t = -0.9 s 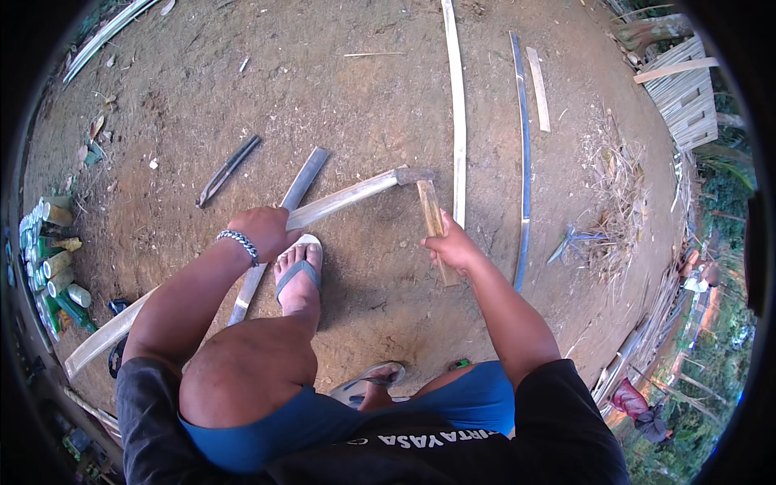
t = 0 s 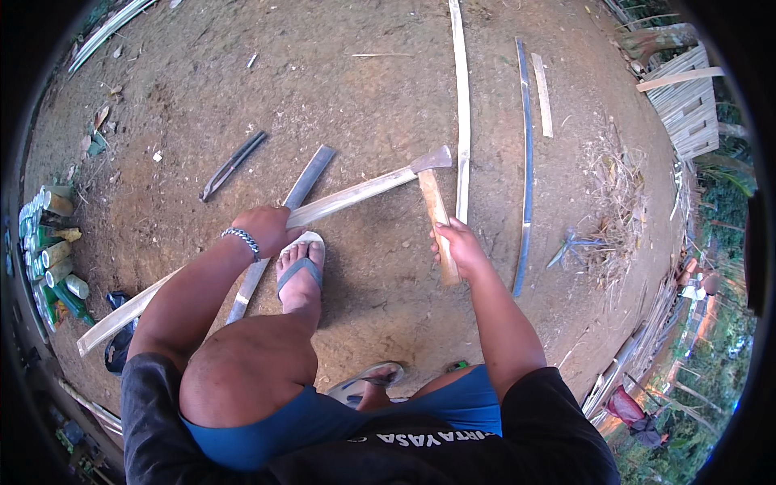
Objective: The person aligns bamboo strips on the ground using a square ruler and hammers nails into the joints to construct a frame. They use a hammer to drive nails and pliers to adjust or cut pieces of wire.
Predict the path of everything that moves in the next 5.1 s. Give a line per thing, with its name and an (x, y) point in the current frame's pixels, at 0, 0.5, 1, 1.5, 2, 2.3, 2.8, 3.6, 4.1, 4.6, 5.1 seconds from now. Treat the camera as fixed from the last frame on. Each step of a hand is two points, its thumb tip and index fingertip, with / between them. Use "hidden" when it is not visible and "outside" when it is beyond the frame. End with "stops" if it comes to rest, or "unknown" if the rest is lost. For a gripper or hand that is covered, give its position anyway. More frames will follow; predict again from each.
long bamboo strip: (297, 217) (297, 220) (299, 220) (296, 215) (290, 202) (289, 200) (289, 196) (280, 205) (270, 243) (211, 232) (223, 213)
wooden-handled hammer: (435, 206) (438, 209) (447, 207) (443, 206) (450, 190) (447, 192) (451, 166) (448, 212) (432, 240) stops
metal pincer pliers: (232, 165) (232, 165) (232, 165) (232, 165) (232, 165) (232, 165) (232, 165) (232, 165) (232, 165) (232, 165) (245, 183)
left hand: (300, 232)/(281, 223) (303, 233)/(282, 224) (305, 233)/(283, 226) (297, 229)/(280, 218) (291, 217)/(275, 202) (288, 214)/(272, 202) (288, 211)/(272, 199) (303, 207)/(277, 226) (290, 229)/(282, 254) (201, 226)/(226, 250) (209, 207)/(236, 233)
right hand: (436, 222)/(433, 216) (436, 211)/(438, 208) (438, 213)/(437, 210) (445, 207)/(443, 202) (445, 201)/(450, 189) (444, 207)/(448, 192) (451, 201)/(464, 171) (441, 241)/(457, 219) (419, 280)/(435, 251) (272, 176)/(263, 155) (269, 185)/(266, 178)

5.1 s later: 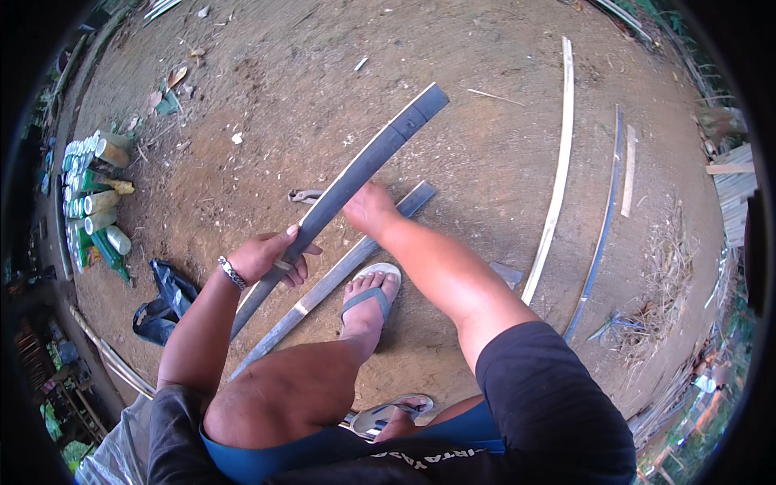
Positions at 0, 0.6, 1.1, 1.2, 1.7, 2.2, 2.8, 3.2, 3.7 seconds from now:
long bamboo strip: (306, 230) (395, 197) (436, 108) (424, 144) (420, 221) (412, 236) (401, 229) (387, 248) (396, 240)
metal pincer pliers: (330, 198) (502, 291) (516, 312) (519, 320) (552, 328) (544, 331) (547, 329) (559, 346) (550, 338)
left hand: (294, 224)/(315, 251) (420, 163)/(436, 172) (598, 165)/(591, 138) (561, 191)/(561, 167) (489, 243)/(482, 229) (482, 259)/(482, 241) (513, 258)/(497, 241) (498, 281)/(485, 267) (507, 269)/(491, 253)
right hand: (353, 204)/(349, 194) (487, 294)/(481, 279) (505, 318)/(510, 285) (507, 325)/(513, 291) (536, 338)/(540, 297) (531, 347)/(530, 308) (524, 331)/(507, 317) (541, 354)/(532, 363) (534, 343)/(520, 314)

